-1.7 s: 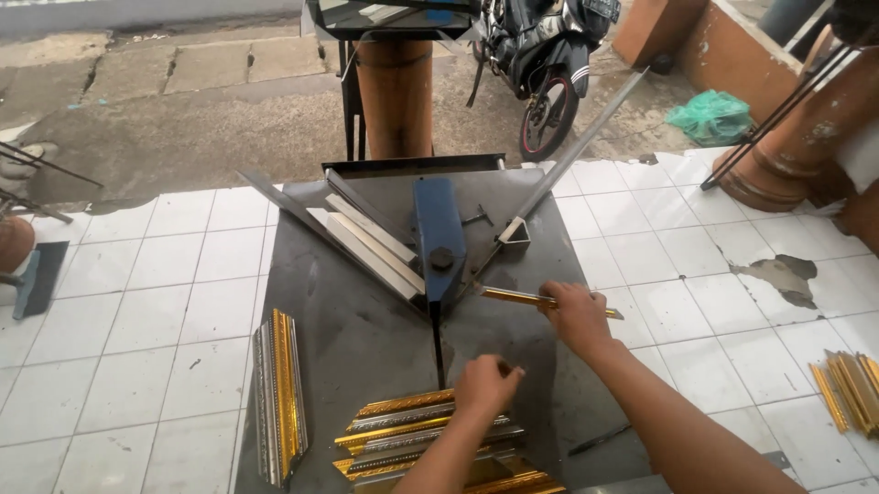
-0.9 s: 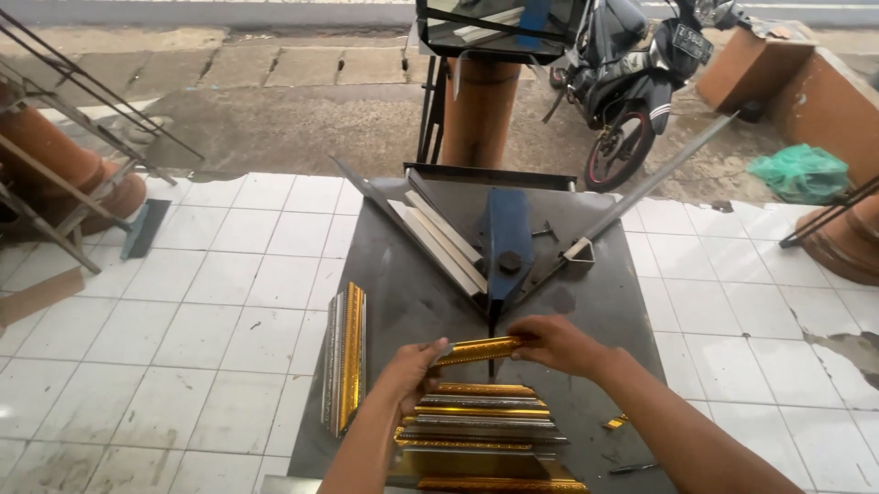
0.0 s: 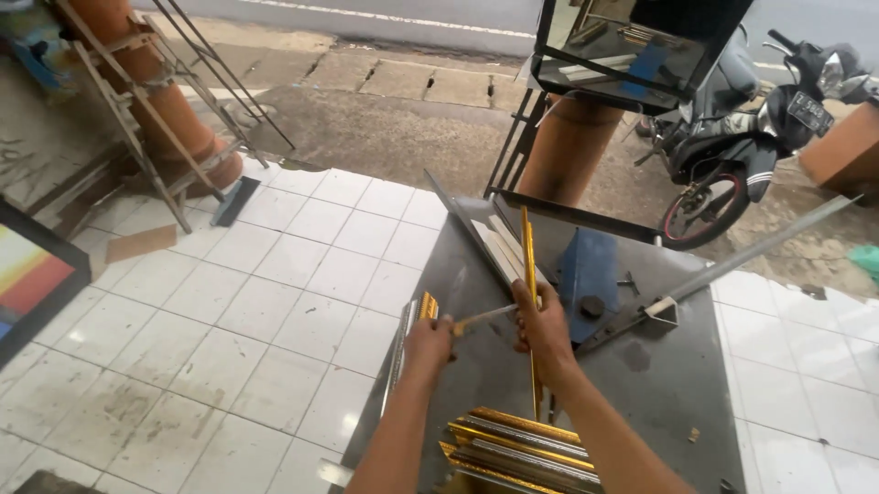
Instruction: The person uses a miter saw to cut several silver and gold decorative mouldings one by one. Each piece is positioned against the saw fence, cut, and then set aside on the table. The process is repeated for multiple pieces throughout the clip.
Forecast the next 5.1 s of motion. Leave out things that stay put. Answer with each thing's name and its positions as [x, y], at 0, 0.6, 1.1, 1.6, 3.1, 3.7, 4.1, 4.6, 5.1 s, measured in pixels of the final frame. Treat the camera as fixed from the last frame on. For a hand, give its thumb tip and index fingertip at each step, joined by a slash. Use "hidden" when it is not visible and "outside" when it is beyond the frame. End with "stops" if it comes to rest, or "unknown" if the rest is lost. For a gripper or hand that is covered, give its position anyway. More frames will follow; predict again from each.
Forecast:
gold moulding strip: [532, 309] [547, 273] [419, 356] [423, 342] stops
small gold moulding offcut: outside outside outside outside [674, 464] [706, 421] [665, 371] hidden hidden
left hand: [451, 318]/[448, 328] [406, 356]/[414, 365] [351, 377]/[358, 370] [403, 335]/[400, 320] [684, 476]/[670, 434] [746, 383]/[732, 389] [711, 385]/[715, 394] [693, 351]/[682, 367] [530, 398]/[531, 396]
right hand: [515, 281]/[519, 294] [554, 248]/[543, 260] [396, 361]/[419, 350] [436, 327]/[424, 319] [704, 447]/[705, 448] [712, 395]/[709, 401] [681, 361]/[667, 363] [721, 371]/[692, 349] [587, 451]/[587, 450]

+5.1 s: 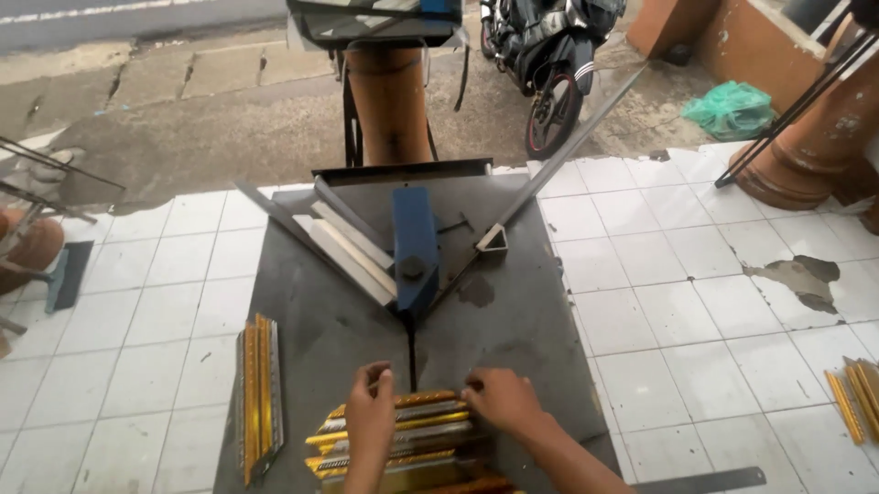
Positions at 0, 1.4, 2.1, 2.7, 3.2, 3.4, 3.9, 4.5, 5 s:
gold moulding strip: hidden [455, 376] [375, 349] [345, 369] [365, 313] [360, 307] [361, 287] [365, 289] [366, 264]
left hand: [385, 373]/[390, 368] [396, 464]/[401, 444] [395, 380]/[381, 367] [368, 383]/[347, 360] [358, 329]/[369, 292] [380, 351]/[377, 317] [395, 346]/[390, 303] [395, 349]/[385, 301] [380, 313]/[386, 277]
right hand: [464, 391]/[469, 386] [540, 381]/[534, 361] [385, 480]/[383, 471] [435, 379]/[434, 366] [427, 352]/[434, 340] [452, 335]/[453, 322] [468, 327]/[477, 297] [469, 329]/[478, 298] [464, 300]/[473, 272]

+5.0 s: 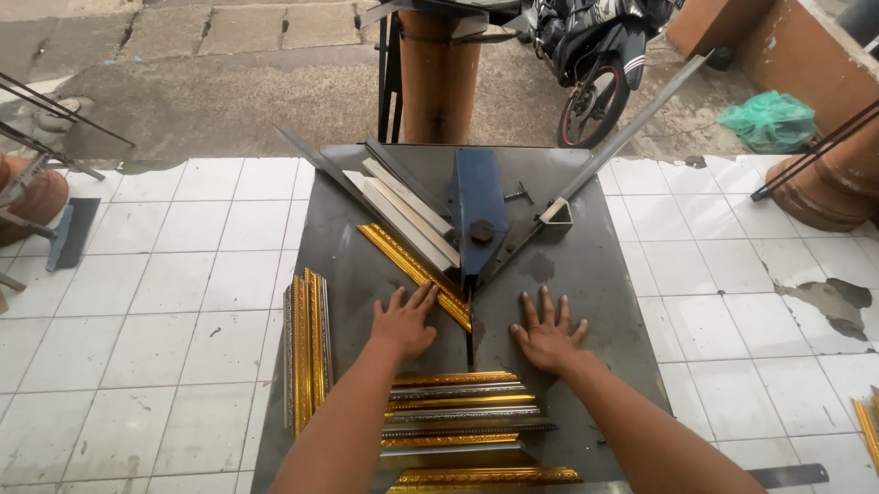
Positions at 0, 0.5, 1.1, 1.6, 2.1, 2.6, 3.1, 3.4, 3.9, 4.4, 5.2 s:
gold moulding strip: [416, 276] [415, 289] [411, 338] [419, 349] [506, 352] [502, 326] [516, 308] [515, 307] [513, 276] [509, 296] [580, 330]
left hand: [428, 330]/[434, 291] [427, 350]/[435, 306] [446, 346]/[450, 337] [465, 357]/[462, 344] [426, 352]/[424, 333] [419, 367]/[411, 324] [417, 368]/[412, 327] [417, 368]/[412, 327] [418, 331]/[415, 294] [417, 353]/[412, 314] [509, 376]/[502, 378]
right hand: [513, 325]/[523, 295] [516, 343]/[525, 310] [508, 347]/[500, 342] [559, 314]/[566, 345] [543, 311]/[539, 331] [491, 362]/[501, 320] [511, 340]/[515, 304] [515, 338]/[513, 306] [521, 306]/[511, 276] [522, 328]/[512, 295] [600, 353]/[609, 346]

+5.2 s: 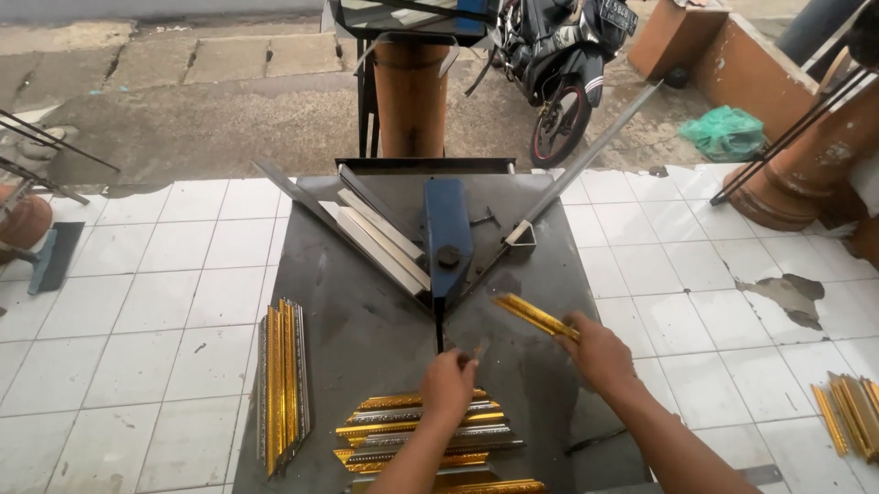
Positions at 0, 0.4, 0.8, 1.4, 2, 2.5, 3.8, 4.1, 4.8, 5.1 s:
gold moulding strip: [543, 320] [381, 337] [308, 355] [316, 371] stops
gold moulding strip: [464, 478] [464, 478] [464, 478] [464, 478] [454, 452] [402, 354] [389, 327] [397, 314] [395, 306] [396, 307]
small gold moulding offcut: [470, 357] [528, 333] stops
left hand: [476, 360]/[470, 364] [381, 367]/[393, 369] [303, 384]/[284, 373] outside/[429, 489] outside [404, 411]/[401, 405] [400, 358]/[392, 321] [409, 349]/[400, 309] stops
right hand: [556, 335]/[565, 329] [430, 357]/[425, 345] [423, 414]/[419, 394] [475, 454]/[488, 451] [516, 454]/[514, 442] [452, 421]/[449, 382] [478, 370]/[477, 336] stops

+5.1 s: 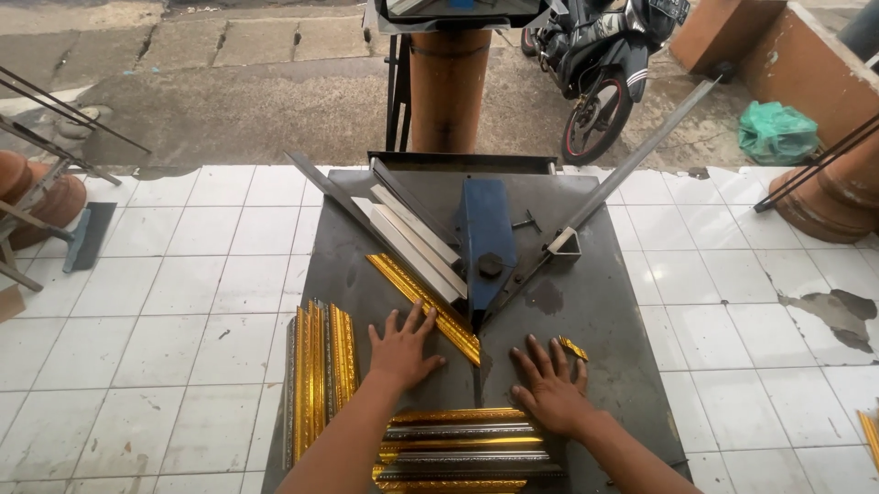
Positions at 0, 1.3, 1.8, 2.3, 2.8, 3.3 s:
gold moulding strip: [424, 307] [423, 296] [418, 338] [426, 339] [508, 318] [493, 391]
left hand: [444, 361]/[434, 309] [436, 348]/[433, 299] [438, 350]/[440, 347] [455, 348]/[455, 339] [517, 326]/[518, 319] [498, 331]/[521, 383]
right hand: [513, 387]/[513, 350] [510, 380]/[502, 347] [529, 371]/[523, 365] [521, 351]/[528, 369] [530, 341]/[531, 351] [530, 299]/[533, 276]

